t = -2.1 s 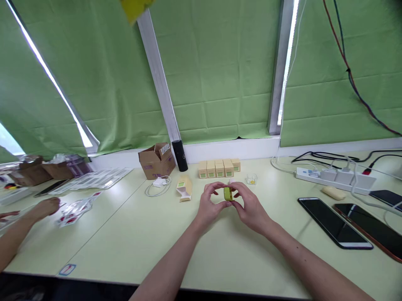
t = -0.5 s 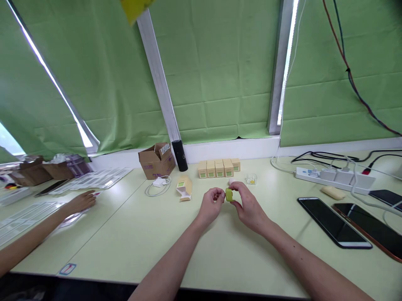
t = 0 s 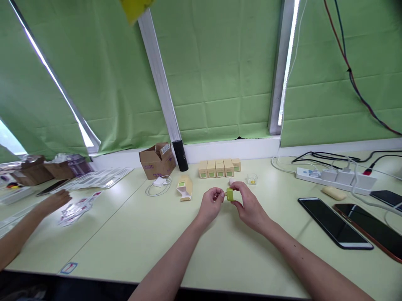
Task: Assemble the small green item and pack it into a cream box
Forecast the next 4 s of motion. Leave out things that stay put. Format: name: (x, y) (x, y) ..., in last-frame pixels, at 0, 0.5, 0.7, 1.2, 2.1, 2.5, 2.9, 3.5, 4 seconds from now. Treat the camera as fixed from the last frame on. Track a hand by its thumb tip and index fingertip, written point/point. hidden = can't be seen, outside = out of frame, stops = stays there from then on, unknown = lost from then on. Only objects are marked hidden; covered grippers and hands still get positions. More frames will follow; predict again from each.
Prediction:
left hand: (227, 193)/(224, 197) (227, 192)/(224, 197) (227, 192)/(223, 196) (225, 191)/(222, 195) (226, 197)/(228, 184) stops

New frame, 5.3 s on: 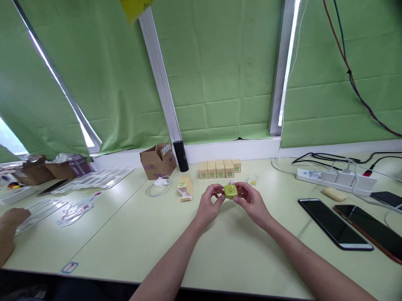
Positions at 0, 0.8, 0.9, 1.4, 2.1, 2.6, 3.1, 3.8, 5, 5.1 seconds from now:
small green plug base: (231, 191) (229, 192) (224, 188) (219, 186) (217, 184) (220, 188) (221, 188) (224, 192) stops
small white insert: (232, 182) (232, 182) (232, 182) (232, 183) (231, 184) (239, 189) (235, 191) stops
left hand: (225, 195)/(223, 189) (228, 198)/(228, 186) (224, 192)/(222, 182) (217, 189)/(218, 181) (215, 187)/(218, 181) (216, 189)/(220, 184) (216, 187)/(221, 183) (223, 191)/(224, 188) (230, 194)/(226, 189) (229, 194)/(225, 189)
right hand: (233, 196)/(233, 186) (237, 189)/(233, 188) (238, 189)/(236, 187) (237, 186)/(232, 179) (233, 185)/(229, 184) (240, 192)/(238, 184) (236, 193)/(234, 184) (232, 192)/(229, 190) stops

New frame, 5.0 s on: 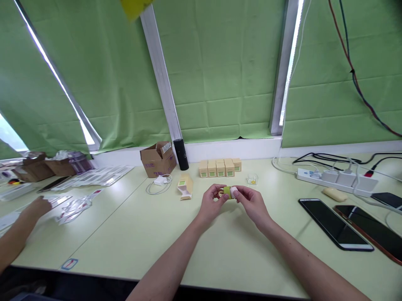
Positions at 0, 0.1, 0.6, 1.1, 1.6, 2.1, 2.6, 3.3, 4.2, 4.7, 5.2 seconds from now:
left hand: (230, 193)/(226, 188) (229, 193)/(225, 188) (230, 194)/(226, 188) (231, 195)/(227, 189) (232, 194)/(228, 190) (227, 190)/(231, 189) (233, 196)/(229, 181) (231, 197)/(235, 190) (231, 192)/(234, 188) stops
right hand: (233, 190)/(231, 189) (234, 189)/(232, 188) (232, 191)/(230, 190) (232, 191)/(230, 190) (232, 190)/(231, 190) (231, 191)/(230, 189) (231, 190)/(232, 193) (234, 199)/(227, 190) stops

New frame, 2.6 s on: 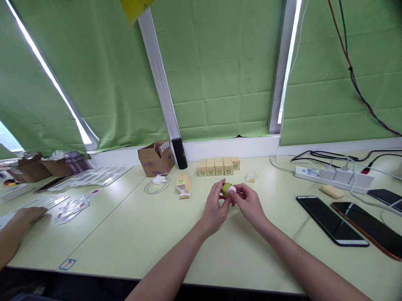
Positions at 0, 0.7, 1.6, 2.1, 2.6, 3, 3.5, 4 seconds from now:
left hand: (232, 195)/(227, 180) (229, 196)/(233, 189) (229, 190)/(232, 186) (230, 189)/(231, 185) (231, 192)/(233, 184) (234, 190)/(233, 188) stops
right hand: (229, 188)/(230, 191) (233, 197)/(225, 189) stops

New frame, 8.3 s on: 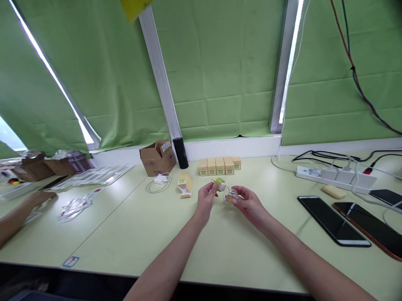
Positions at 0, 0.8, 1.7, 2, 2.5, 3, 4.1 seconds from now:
small green plug base: (218, 183) (226, 188) (230, 188) (232, 185) (231, 186) (230, 185) (228, 189)
small white insert: (222, 186) (230, 193) (234, 192) (234, 191) (231, 191) (231, 191) (232, 194)
left hand: (218, 184)/(221, 187) (226, 188)/(227, 190) (223, 188)/(222, 183) (234, 198)/(226, 184) (231, 196)/(228, 184) (230, 195)/(225, 180) (233, 196)/(228, 184)
right hand: (231, 200)/(233, 190) (232, 196)/(233, 190) (235, 193)/(234, 186) (237, 190)/(238, 179) (234, 190)/(234, 181) (238, 187)/(235, 184) (234, 192)/(235, 183)

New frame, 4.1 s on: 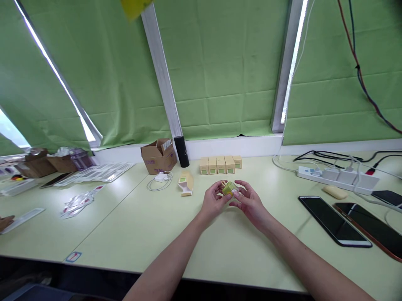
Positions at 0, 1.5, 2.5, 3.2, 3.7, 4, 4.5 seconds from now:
small green plug base: (229, 188) (227, 197) (227, 197) (227, 197) (227, 197) (227, 197) hidden
clear plastic cover: (233, 194) (227, 202) (227, 202) (227, 202) (227, 202) (227, 202) hidden
cream box with green label: (185, 182) (187, 180) (234, 174) (229, 190) (227, 190) (221, 179) (224, 180)
left hand: (233, 195)/(228, 183) (193, 181)/(183, 172) (228, 190)/(228, 175) (222, 194)/(226, 186) (225, 199)/(224, 188) (222, 191)/(217, 178) (221, 186)/(214, 172)
right hand: (235, 191)/(236, 182) (244, 183)/(243, 184) (232, 190)/(234, 179) (241, 198)/(234, 188) (241, 194)/(242, 181) (233, 197)/(240, 179) (235, 193)/(232, 181)

